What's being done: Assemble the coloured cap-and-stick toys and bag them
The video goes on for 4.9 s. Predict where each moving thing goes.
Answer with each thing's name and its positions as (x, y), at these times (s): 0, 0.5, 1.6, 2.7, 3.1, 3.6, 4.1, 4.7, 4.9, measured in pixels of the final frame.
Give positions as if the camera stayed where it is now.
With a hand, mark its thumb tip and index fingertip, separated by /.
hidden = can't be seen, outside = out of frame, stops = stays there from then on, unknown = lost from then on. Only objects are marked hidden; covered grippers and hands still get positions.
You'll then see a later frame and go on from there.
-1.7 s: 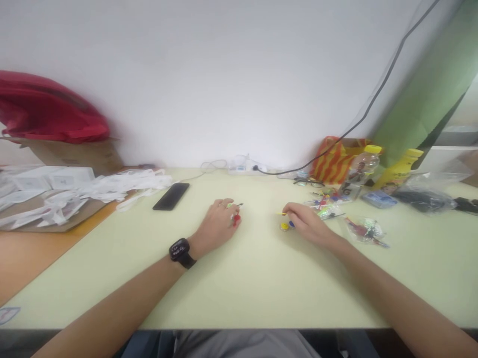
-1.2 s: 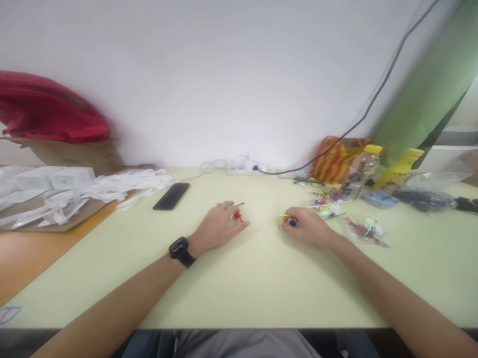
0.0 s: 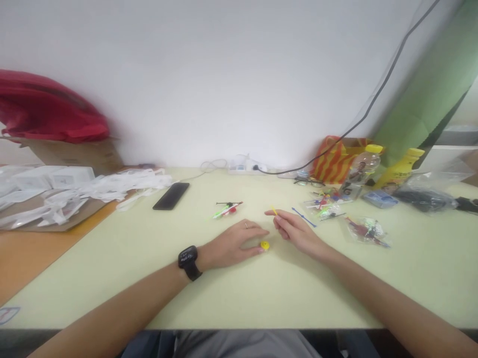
yellow arrow stick: (275, 212) (270, 217) (259, 237) stops
left hand: (265, 251)/(273, 239) (260, 245)/(264, 229) (259, 243)/(260, 241) (261, 244)/(262, 241) (260, 243)/(262, 241) (260, 252)/(261, 246) (253, 228)/(256, 228) (250, 221)/(254, 224) (248, 219)/(252, 222)
right hand: (275, 217)/(265, 217) (276, 221)/(272, 226) (267, 238)/(262, 243) (270, 237)/(266, 242) (272, 239)/(267, 248) (272, 244)/(269, 250) (275, 222)/(275, 214) (286, 209)/(282, 215) (297, 209)/(295, 212)

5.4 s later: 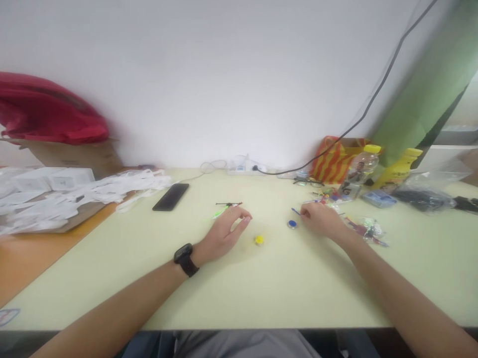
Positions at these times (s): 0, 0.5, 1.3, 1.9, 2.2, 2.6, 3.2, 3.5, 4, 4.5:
yellow round cap: (258, 240) (258, 240) (258, 240) (258, 240) (258, 240) (258, 240) (258, 240) (257, 236) (247, 218) hidden
yellow arrow stick: (258, 240) (258, 240) (258, 240) (258, 240) (258, 240) (258, 240) (258, 240) (263, 240) (250, 218) hidden
blue round cap: (292, 224) (292, 224) (294, 235) (287, 278) (269, 276) (269, 277) (271, 273) (264, 251) (250, 227) (251, 227)
blue arrow stick: (297, 212) (296, 209) (298, 227) (289, 258) (281, 256) (276, 222) (276, 219) (276, 219) (276, 219) (273, 221)
left hand: (248, 219)/(252, 223) (249, 220)/(252, 224) (249, 221)/(252, 225) (251, 223)/(253, 224) (251, 223)/(253, 224) (257, 234)/(258, 228) (271, 281)/(274, 274) (264, 256)/(270, 252) (251, 230)/(255, 228) (252, 231)/(253, 226)
right hand: (308, 218)/(305, 221) (303, 214)/(297, 210) (292, 234)/(297, 239) (299, 295)/(286, 276) (275, 287)/(282, 272) (273, 228)/(269, 239) (275, 218)/(269, 221) (275, 219)/(269, 222) (275, 220)/(269, 222) (275, 223)/(270, 222)

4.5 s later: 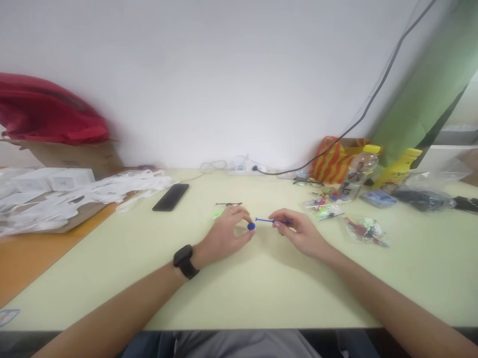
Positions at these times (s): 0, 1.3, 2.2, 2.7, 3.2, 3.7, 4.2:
blue round cap: (251, 227) (256, 234) (257, 227) (259, 228) stops
blue arrow stick: (273, 221) (258, 235) (259, 229) stops
left hand: (252, 231)/(253, 226) (259, 240)/(262, 236) (259, 232)/(258, 224) (260, 235)/(258, 227) (261, 239)/(258, 229) (259, 233)/(257, 229) (260, 232)/(260, 228)
right hand: (274, 223)/(270, 222) (270, 239)/(270, 240) (277, 228)/(280, 199) (274, 228)/(289, 245) (263, 237)/(267, 243) (278, 220)/(287, 245) (263, 235)/(263, 233)

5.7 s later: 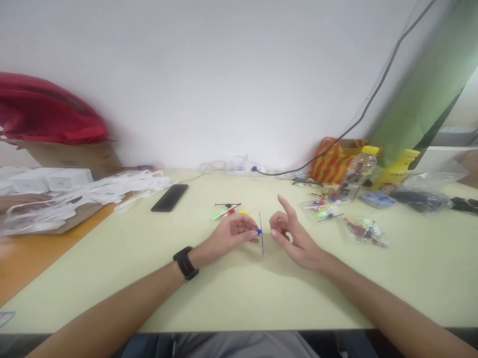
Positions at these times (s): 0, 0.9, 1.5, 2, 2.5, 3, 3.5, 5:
yellow round cap: (243, 212) (243, 212) (243, 212) (243, 212) (243, 212) (253, 228) (258, 234) (258, 243)
yellow arrow stick: (243, 212) (243, 212) (243, 212) (243, 212) (243, 212) (254, 228) (256, 234) (257, 244)
blue round cap: (259, 232) (260, 235) (258, 231) (261, 234) (264, 235) (267, 235) stops
blue arrow stick: (261, 233) (263, 237) (260, 232) (261, 232) (279, 230) (264, 236) (267, 236) (265, 241)
red spinner toy: (232, 211) (232, 211) (232, 211) (232, 211) (232, 211) (232, 211) (232, 211) (250, 240)
black spinner toy: (228, 205) (228, 205) (228, 205) (228, 205) (228, 205) (228, 205) (228, 205) (262, 229)
green spinner toy: (219, 215) (219, 215) (219, 215) (219, 215) hidden hidden hidden (256, 232)
white spinner toy: (226, 212) (226, 212) (226, 212) (226, 212) hidden hidden hidden (241, 247)
left hand: (259, 235)/(257, 230) (261, 239)/(259, 234) (259, 235)/(257, 231) (262, 241)/(261, 235) (245, 225)/(248, 209) (247, 226)/(255, 225) (238, 216)/(237, 207) (254, 233)/(255, 225)
right hand: (274, 229)/(268, 223) (265, 235)/(268, 241) (268, 231)/(278, 243) (264, 240)/(265, 240) (276, 230)/(282, 235) (271, 241)/(266, 238) (268, 242)/(263, 221) (267, 246)/(259, 233)

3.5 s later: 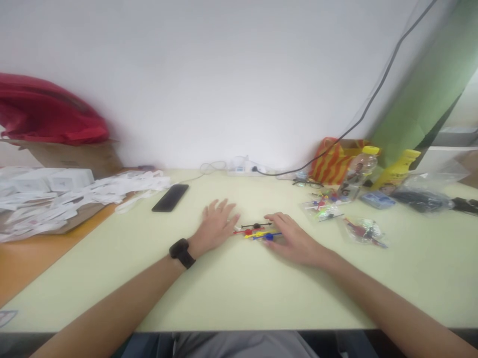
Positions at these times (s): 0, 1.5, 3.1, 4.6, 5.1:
yellow round cap: (258, 235) (258, 243) (258, 256) stops
yellow arrow stick: (256, 235) (258, 244) (259, 255) stops
blue round cap: (269, 237) (267, 238) (269, 258) stops
blue arrow stick: (267, 237) (265, 241) (269, 259) stops
red spinner toy: (248, 232) (250, 240) (248, 245) stops
black spinner toy: (257, 226) (263, 229) (274, 245) stops
green spinner toy: hidden (256, 232) (260, 243) stops
small clear plastic bag: hidden hidden hidden (287, 160) (275, 147)
left hand: (239, 217)/(238, 208) (254, 233)/(255, 226) unknown
right hand: (269, 243)/(263, 221) (268, 246)/(259, 234) (291, 164)/(299, 167) (290, 156)/(294, 158) (286, 141)/(288, 140)

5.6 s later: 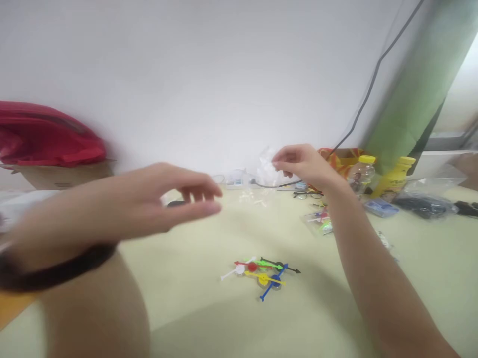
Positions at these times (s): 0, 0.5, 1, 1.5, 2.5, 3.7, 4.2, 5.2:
small clear plastic bag: (268, 169) (254, 203) (248, 190) (247, 183) (255, 183) (259, 184) (250, 199) (260, 206)
left hand: (202, 200)/(200, 195) (244, 222)/(236, 225) (244, 185)/(233, 197) (237, 178)/(228, 180) (234, 181)/(231, 184) (248, 191)/(278, 190) (254, 205)/(270, 208) (278, 210)/(287, 225)
right hand: (273, 166)/(275, 168) (265, 191)/(265, 190) (249, 202)/(268, 202) (270, 185)/(271, 188) (281, 187)/(285, 188) (266, 175)/(266, 167) (277, 161)/(263, 202) (267, 190)/(254, 231)

